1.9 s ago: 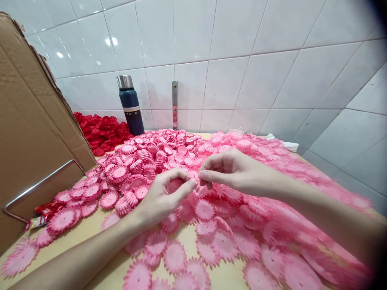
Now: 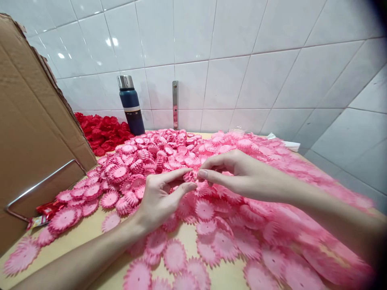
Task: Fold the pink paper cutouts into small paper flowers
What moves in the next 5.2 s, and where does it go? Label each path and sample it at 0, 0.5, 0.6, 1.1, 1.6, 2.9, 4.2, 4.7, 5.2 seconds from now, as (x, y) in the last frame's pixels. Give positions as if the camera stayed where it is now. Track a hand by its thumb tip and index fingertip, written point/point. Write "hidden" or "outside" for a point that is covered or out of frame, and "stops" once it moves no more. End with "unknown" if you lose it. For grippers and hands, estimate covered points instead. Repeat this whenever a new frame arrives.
left hand: (195, 186)/(196, 172) (194, 187)/(193, 166) (195, 189)/(195, 167) (197, 192)/(197, 171) (199, 192)/(199, 172) (196, 193)/(199, 172) (192, 181)/(194, 165) (199, 184)/(193, 174) (190, 173)/(189, 179)
right hand: (198, 177)/(208, 190) (196, 180)/(196, 189) (195, 180)/(196, 188) (196, 185)/(196, 190) (201, 188)/(198, 191) (205, 183)/(203, 191) (199, 175)/(211, 184) (196, 179)/(204, 188) (196, 175)/(201, 183)

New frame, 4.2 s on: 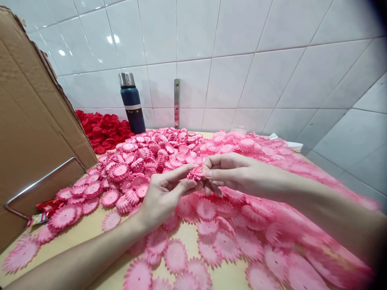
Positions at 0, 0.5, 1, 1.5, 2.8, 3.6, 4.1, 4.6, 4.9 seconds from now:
pink layered paper flower: (196, 174) (196, 174) (194, 175) (194, 174) (244, 125) (229, 134) (218, 148) (217, 158) (215, 159)
left hand: (194, 181)/(196, 164) (202, 183)/(195, 173) (192, 172)/(191, 178) (191, 170)/(189, 177) (251, 117)/(240, 124) (229, 146)/(213, 143) (221, 151)/(214, 145) (220, 158)/(215, 159) (218, 159)/(213, 162)
right hand: (201, 174)/(213, 183) (198, 179)/(206, 187) (198, 174)/(203, 182) (199, 172)/(202, 179) (245, 122)/(251, 133) (233, 146)/(236, 152) (220, 160)/(222, 163) (219, 162)/(216, 165) (218, 161)/(217, 164)

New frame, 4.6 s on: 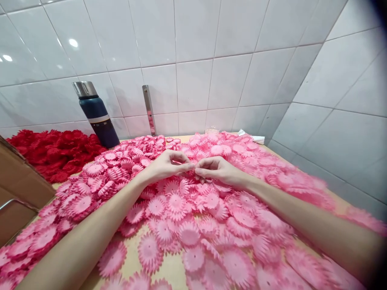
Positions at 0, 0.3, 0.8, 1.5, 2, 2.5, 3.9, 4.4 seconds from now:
left hand: (196, 169)/(192, 170) (195, 170)/(192, 173) (194, 171)/(191, 173) (193, 171)/(187, 176) (196, 173)/(189, 179) (194, 174)/(191, 179) (195, 178)/(190, 180) (195, 179)/(191, 182)

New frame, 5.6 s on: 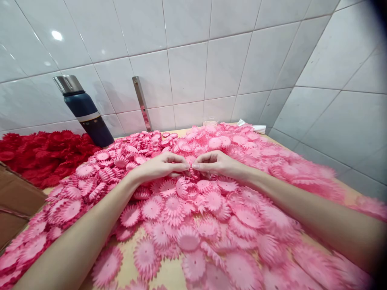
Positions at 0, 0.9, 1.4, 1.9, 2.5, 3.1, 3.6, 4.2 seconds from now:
right hand: (192, 168)/(195, 173) (193, 169)/(195, 172) (193, 168)/(194, 172) (193, 170)/(193, 172) (195, 173)/(194, 174) (199, 168)/(201, 172) (201, 166)/(207, 169) (196, 168)/(199, 172)

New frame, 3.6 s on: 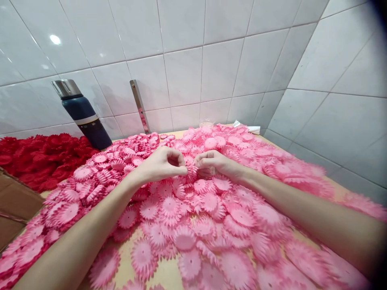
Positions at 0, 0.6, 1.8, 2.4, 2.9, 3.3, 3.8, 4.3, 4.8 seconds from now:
right hand: (197, 167)/(203, 170) (192, 169)/(195, 173) (192, 165)/(201, 172) (191, 171)/(192, 172) (191, 169)/(189, 172) (190, 170)/(188, 173) (190, 169)/(190, 173) (190, 170)/(188, 172) (189, 172)/(187, 173)

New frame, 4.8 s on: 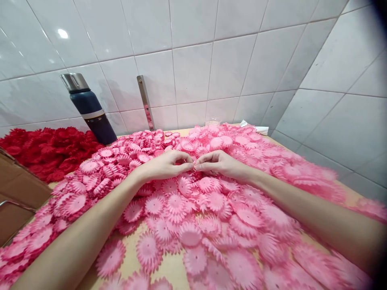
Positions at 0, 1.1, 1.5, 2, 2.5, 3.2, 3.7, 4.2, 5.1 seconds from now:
pink layered paper flower: (194, 167) (196, 164) (193, 161) (198, 151) (202, 152) (189, 177) (173, 207) (173, 206) (167, 203)
left hand: (194, 166)/(194, 173) (193, 168)/(197, 166) (192, 165)/(193, 159) (203, 158)/(200, 146) (207, 168)/(218, 143) (188, 192)/(205, 161) (173, 221)/(182, 206) (170, 214)/(173, 191) (163, 195)/(165, 197)
right hand: (195, 170)/(193, 171) (193, 167)/(198, 169) (192, 165)/(201, 169) (195, 155)/(201, 164) (203, 159)/(197, 163) (187, 182)/(194, 197) (183, 208)/(194, 223) (186, 208)/(201, 213) (179, 206)/(196, 216)

